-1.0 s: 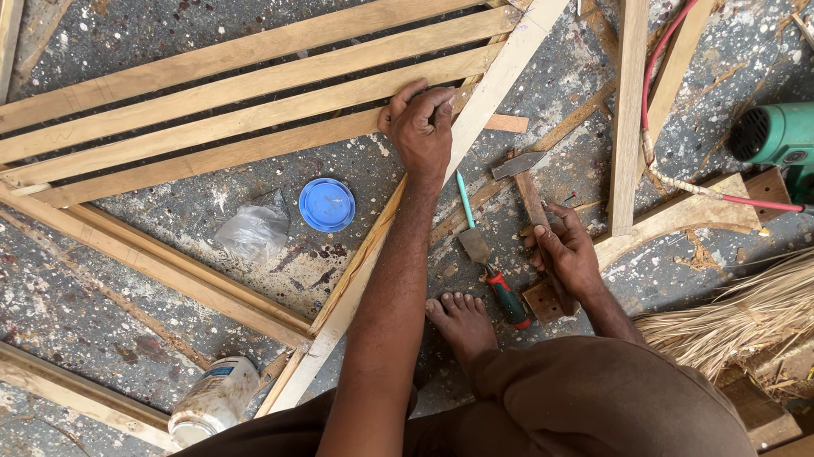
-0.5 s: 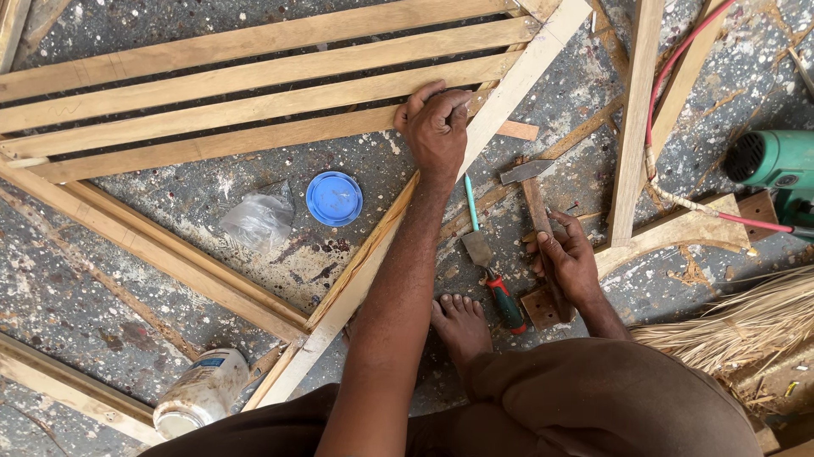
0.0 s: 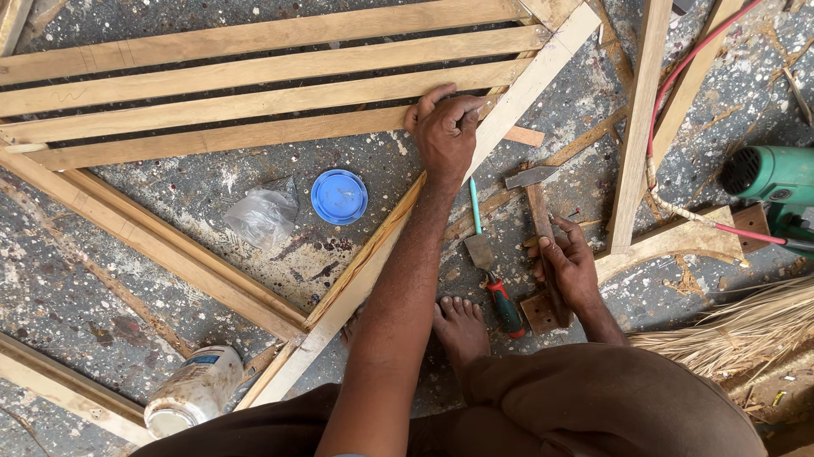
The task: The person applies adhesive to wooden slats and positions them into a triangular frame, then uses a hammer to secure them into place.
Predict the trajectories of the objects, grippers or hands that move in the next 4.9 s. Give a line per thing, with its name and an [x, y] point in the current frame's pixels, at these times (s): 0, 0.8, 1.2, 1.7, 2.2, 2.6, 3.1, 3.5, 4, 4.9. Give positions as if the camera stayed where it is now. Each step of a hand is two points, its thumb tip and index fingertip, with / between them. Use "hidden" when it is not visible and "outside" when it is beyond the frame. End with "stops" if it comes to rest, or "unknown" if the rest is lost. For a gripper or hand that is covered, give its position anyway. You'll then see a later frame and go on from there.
wooden-handled hammer: [539, 212] [541, 214] [562, 157] [529, 126] [530, 123] [545, 110] [527, 111] [536, 108] [551, 133] [527, 123]
left hand: [485, 100]/[483, 95] [487, 101]/[487, 95] [491, 102]/[490, 95] [488, 101]/[474, 77] [489, 98]/[473, 76] [488, 95]/[473, 69] [491, 164]/[454, 95] stops
right hand: [545, 241]/[549, 218] [544, 246]/[555, 218] [566, 200]/[586, 173] [555, 164]/[557, 142] [559, 162]/[557, 142] [568, 152]/[572, 127] [553, 151]/[559, 133] [560, 148]/[566, 134] [556, 159]/[561, 145] [546, 145]/[549, 136]

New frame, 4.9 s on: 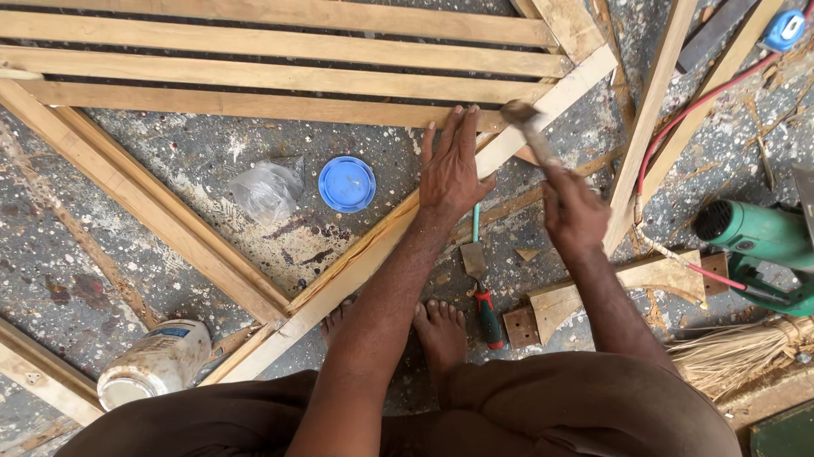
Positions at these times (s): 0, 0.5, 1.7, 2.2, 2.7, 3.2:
wooden-handled hammer: [538, 146] [545, 139] [586, 177] [552, 251] [558, 276] [558, 276]
left hand: [493, 183]/[470, 110] [492, 178]/[470, 106] [497, 177]/[497, 110] [491, 179]/[499, 115] [356, 139]/[329, 146] [36, 298]/outside
right hand: [550, 170]/[555, 162] [552, 167]/[559, 155] [567, 206]/[594, 185] [540, 274]/[572, 242] [519, 172]/[533, 141] [520, 151]/[538, 118]

